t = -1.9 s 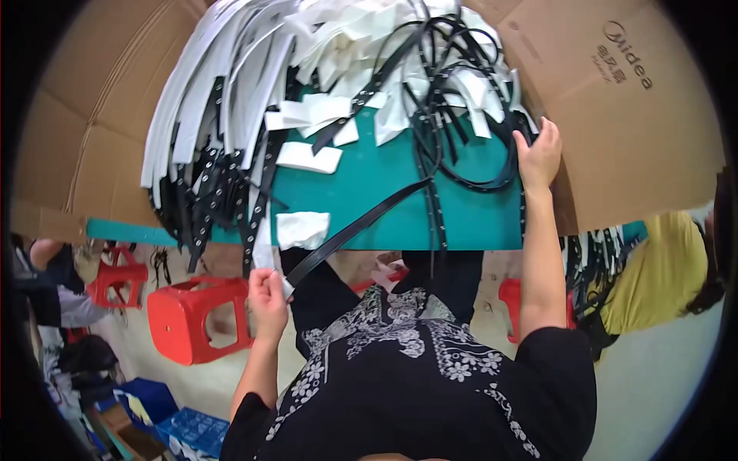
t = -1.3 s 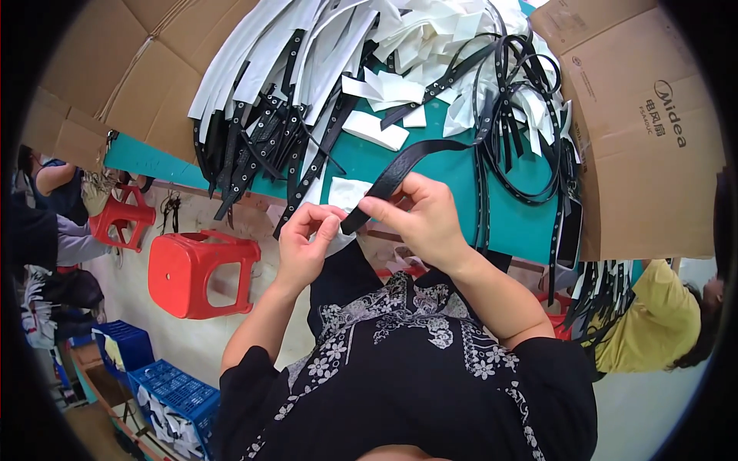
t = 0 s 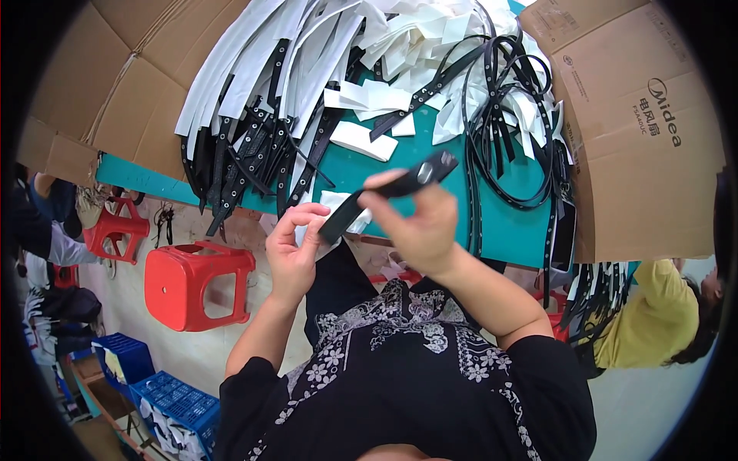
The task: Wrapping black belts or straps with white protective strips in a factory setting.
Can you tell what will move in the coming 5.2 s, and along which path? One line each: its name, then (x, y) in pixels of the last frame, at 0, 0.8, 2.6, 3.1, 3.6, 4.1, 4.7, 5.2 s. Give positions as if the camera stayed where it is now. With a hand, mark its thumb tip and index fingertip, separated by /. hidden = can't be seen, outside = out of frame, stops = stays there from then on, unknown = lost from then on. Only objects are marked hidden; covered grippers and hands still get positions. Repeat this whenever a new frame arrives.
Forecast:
black eyelet belt: (386, 190) (287, 201) (327, 165) (260, 0) (242, 34) hidden hidden hidden
white protective sleeve: (316, 239) (272, 243) (297, 221) outside (242, 34) hidden hidden hidden
white protective sleeve: (367, 99) (367, 99) (367, 99) (367, 99) (367, 99) (345, 97) (395, 47) (421, 101)
left hand: (322, 220)/(321, 223) (247, 231)/(251, 237) (306, 217)/(286, 187) (199, 66)/(202, 73) (356, 95)/(337, 98) (330, 91)/(326, 78) (398, 84)/(388, 45) (190, 225)/(176, 224)
right hand: (367, 200)/(373, 184) (274, 232)/(275, 217) (302, 220)/(314, 216) outside (462, 74)/(461, 76) (355, 112)/(362, 87) (420, 25)/(396, 23) (594, 73)/(574, 57)

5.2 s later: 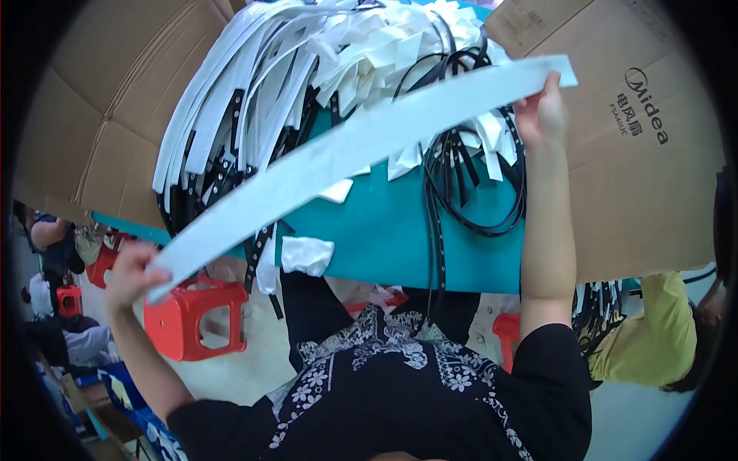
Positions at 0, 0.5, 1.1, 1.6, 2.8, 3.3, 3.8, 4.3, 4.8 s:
white protective sleeve: (346, 152) (340, 314) (352, 297) (375, 263) (372, 275) (361, 298) (388, 269) (387, 250) (378, 259)
black eyelet belt: hidden hidden hidden (469, 150) (436, 163) (423, 174) (443, 160) (468, 147) (446, 153)
left hand: (167, 278)/(157, 276) (286, 285)/(283, 265) (314, 267)/(308, 247) (388, 244)/(393, 245) (380, 269)/(383, 270) (372, 245)/(391, 251) (384, 197)/(405, 221) (405, 210)/(408, 203) (383, 234)/(395, 243)
right hand: (557, 76)/(532, 62) (365, 275)/(362, 275) (383, 253)/(377, 256) (461, 154)/(471, 150) (398, 227)/(390, 219) (396, 218)/(391, 223) (415, 203)/(424, 213) (432, 199)/(425, 197) (462, 123)/(444, 126)

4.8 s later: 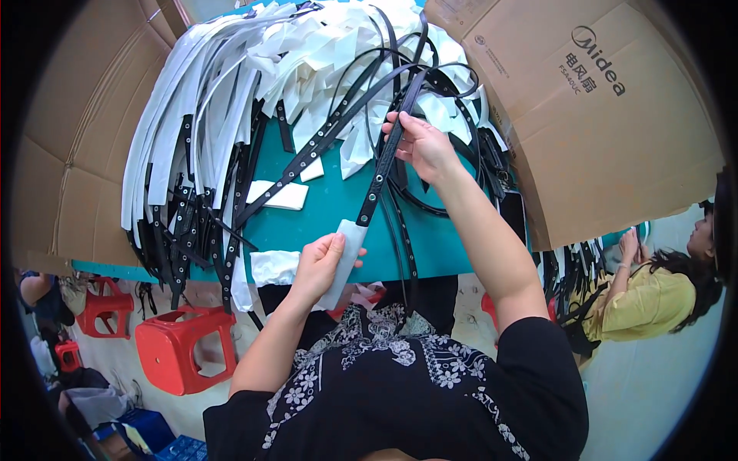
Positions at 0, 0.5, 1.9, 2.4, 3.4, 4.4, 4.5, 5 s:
white protective sleeve: (344, 260) (327, 262) (274, 293) (347, 274) (357, 264) (330, 264) (314, 220) (135, 112)
black eyelet belt: (392, 144) (385, 169) (307, 235) (425, 176) (392, 131) (345, 167) (343, 116) (135, 112)
left hand: (342, 235)/(357, 242) (320, 249)/(335, 261) (266, 269)/(283, 282) (331, 250)/(360, 252) (339, 255)/(368, 251) (316, 239)/(338, 245) (334, 288)/(338, 282) (118, 139)/(123, 138)
right hand: (404, 112)/(387, 118) (408, 109)/(392, 115) (352, 146)/(318, 173) (511, 52)/(394, 83) (348, 207)/(320, 212) (332, 247)/(333, 218) (314, 164)/(331, 165) outside

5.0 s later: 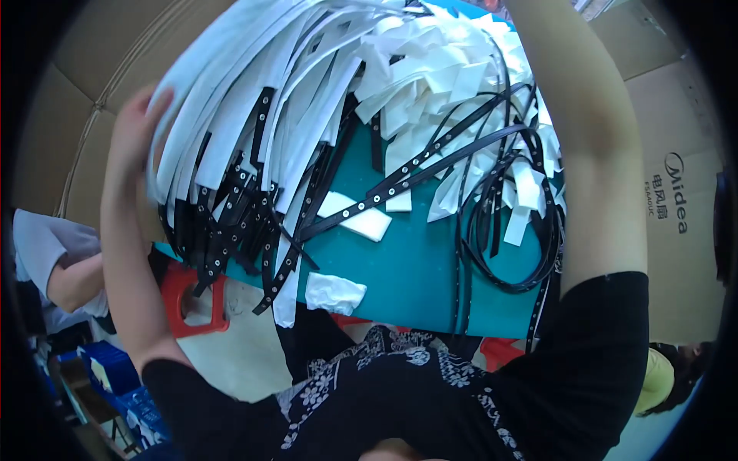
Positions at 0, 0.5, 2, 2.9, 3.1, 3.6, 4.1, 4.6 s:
white protective sleeve: (202, 63) (218, 87) hidden hidden hidden hidden hidden hidden
black eyelet belt: (202, 63) (218, 87) hidden hidden hidden hidden hidden hidden
black eyelet belt: (432, 171) (438, 161) (538, 258) (506, 301) (504, 303) (492, 290) (480, 308) (471, 320)
white protective sleeve: (354, 216) (354, 216) (431, 267) (403, 291) (403, 299) (401, 338) (430, 337) (431, 346)
left hand: (171, 93)/(175, 90) (343, 288)/(345, 278) (438, 226)/(441, 222) (407, 246)/(397, 218) (407, 254)/(429, 229) (430, 307)/(428, 299) (442, 333)/(445, 317) (437, 343)/(438, 335)
right hand: outside (353, 214)/(353, 204) (458, 304)/(460, 302) (446, 345)/(449, 334) (443, 352)/(446, 341) (508, 305)/(502, 297) (467, 326)/(469, 312) (493, 334)/(497, 323)

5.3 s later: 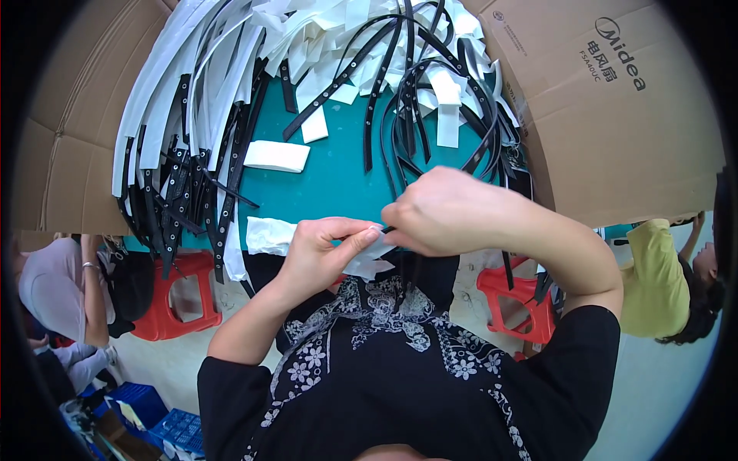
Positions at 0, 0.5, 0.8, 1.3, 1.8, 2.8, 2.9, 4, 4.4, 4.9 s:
black eyelet belt: (390, 228) (375, 148) (407, 201) (406, 198) (410, 202) (439, 124) (431, 127) (430, 133) (416, 137) (418, 142)
white protective sleeve: (369, 256) (311, 201) (395, 228) (391, 229) (389, 242) (403, 182) (398, 185) (378, 241) (378, 236) (380, 227)
left hand: (375, 237)/(374, 236) (311, 173)/(312, 164) (395, 208)/(399, 196) (380, 211)/(385, 204) (388, 209)/(390, 196) (342, 276)/(348, 264) (345, 276)/(346, 259) (388, 217)/(389, 207) (378, 209)/(379, 213) (373, 208)/(375, 204)
right hand: (399, 241)/(419, 226) (422, 130)/(440, 118) (432, 205)/(452, 182) (430, 200)/(447, 181) (424, 209)/(440, 179) (479, 83)/(464, 81) (476, 82)/(461, 81) (445, 147)/(435, 157) (399, 165)/(411, 180) (393, 183)/(401, 191)

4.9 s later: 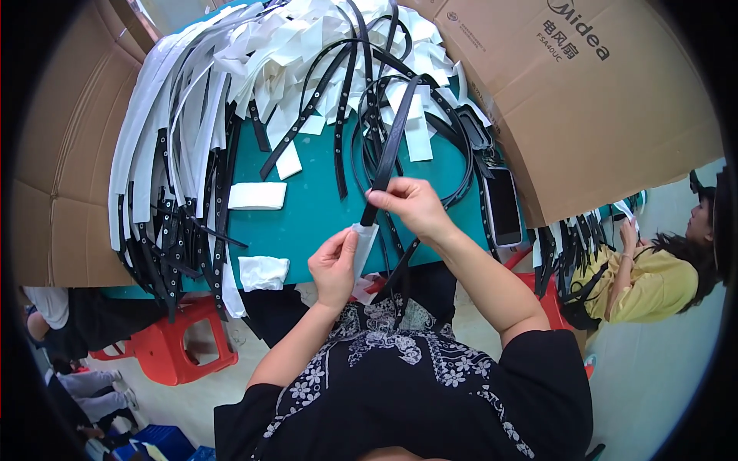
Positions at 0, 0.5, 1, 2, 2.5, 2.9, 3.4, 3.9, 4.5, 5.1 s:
black eyelet belt: (386, 161) (383, 159) (336, 177) (365, 175) (393, 173) (334, 156) (363, 197) (376, 151) (366, 157) (342, 104)
white protective sleeve: (362, 250) (362, 253) (356, 260) (351, 260) (350, 253) (361, 262) (359, 275) (353, 253) (366, 248) (328, 221)
left hand: (352, 234)/(355, 228) (350, 228)/(351, 234) (338, 231)/(336, 231) (339, 253)/(335, 255) (335, 244)/(333, 244) (346, 257)/(342, 260) (347, 269)/(343, 269) (336, 241)/(335, 244) (348, 237)/(346, 239) (344, 245)/(322, 208)
right hand: (368, 206)/(377, 212) (370, 172)/(367, 170) (348, 232)/(346, 217) (365, 133)/(348, 130) (348, 237)/(339, 215) (404, 119)/(375, 116) (360, 132)/(340, 147) (399, 6)/(348, 22) (367, 48)/(316, 70) (314, 178)/(303, 162)

